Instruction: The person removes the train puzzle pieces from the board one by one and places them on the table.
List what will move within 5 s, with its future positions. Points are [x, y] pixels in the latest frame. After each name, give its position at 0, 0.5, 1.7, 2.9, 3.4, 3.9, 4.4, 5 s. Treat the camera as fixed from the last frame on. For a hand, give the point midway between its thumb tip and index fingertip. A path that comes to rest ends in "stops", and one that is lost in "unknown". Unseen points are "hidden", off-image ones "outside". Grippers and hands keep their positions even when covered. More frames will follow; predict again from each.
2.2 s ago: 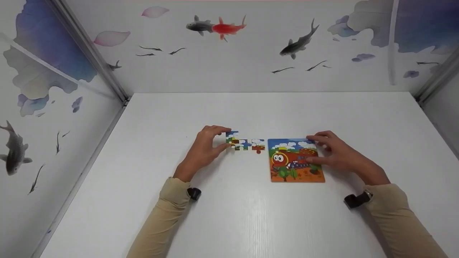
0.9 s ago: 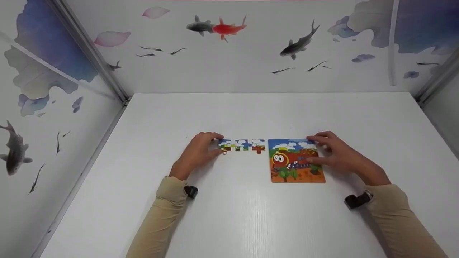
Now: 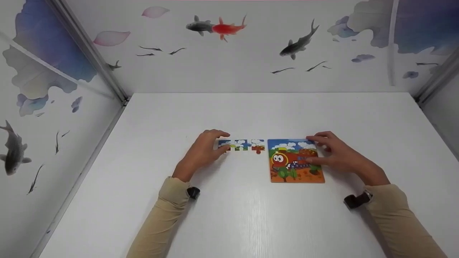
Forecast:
left hand: [233, 143] [249, 148] [290, 162] [306, 160] stops

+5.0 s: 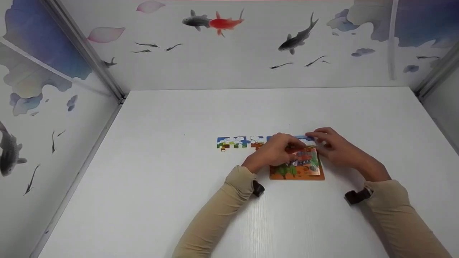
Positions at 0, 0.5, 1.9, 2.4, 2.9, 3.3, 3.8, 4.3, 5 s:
orange and green edge puzzle piece: [310, 156] [310, 155] [310, 155] [309, 155] [310, 154] [309, 154] [308, 153] [295, 150] [279, 148]
left hand: [304, 153] [303, 152] [311, 155] [312, 156] [311, 153] [311, 150] [310, 147] [295, 146] [279, 143]

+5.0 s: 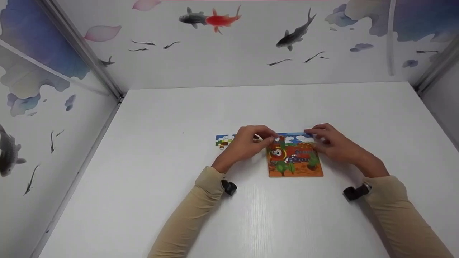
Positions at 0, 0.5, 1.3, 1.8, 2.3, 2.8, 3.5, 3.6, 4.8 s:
orange and green edge puzzle piece: [278, 145] [265, 147] [257, 151] [257, 153] [259, 153] [259, 153] hidden hidden hidden
left hand: [277, 140] [266, 144] [258, 148] [258, 147] [267, 152] [275, 154] [290, 157] [292, 157] [295, 152]

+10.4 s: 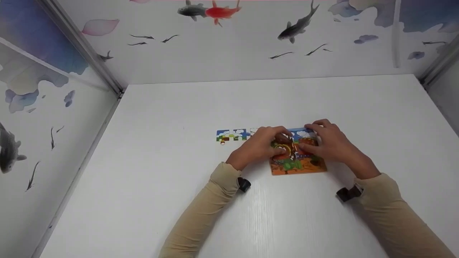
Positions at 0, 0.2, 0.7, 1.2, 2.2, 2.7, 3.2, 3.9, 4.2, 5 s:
red train center puzzle piece: [295, 150] [295, 150] [295, 150] [298, 161] [301, 160] [300, 153] [295, 151] [278, 147] [274, 147] [257, 146]
left hand: [293, 145] [293, 144] [294, 144] [298, 145] [301, 162] [299, 151] [296, 145] [284, 137] [278, 137] [261, 137]

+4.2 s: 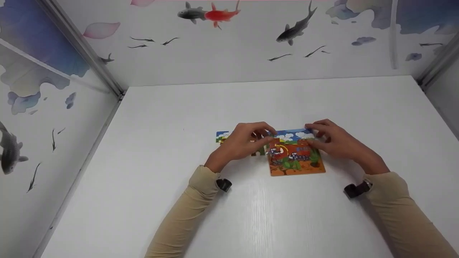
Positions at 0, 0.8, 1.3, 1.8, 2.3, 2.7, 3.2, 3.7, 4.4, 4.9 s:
red train center puzzle piece: [273, 148] [256, 147] [247, 148] [240, 150] stops
left hand: [277, 138] [260, 138] [251, 140] [244, 143] [245, 145] [247, 153] [246, 153] [252, 148] [275, 159] [287, 154]

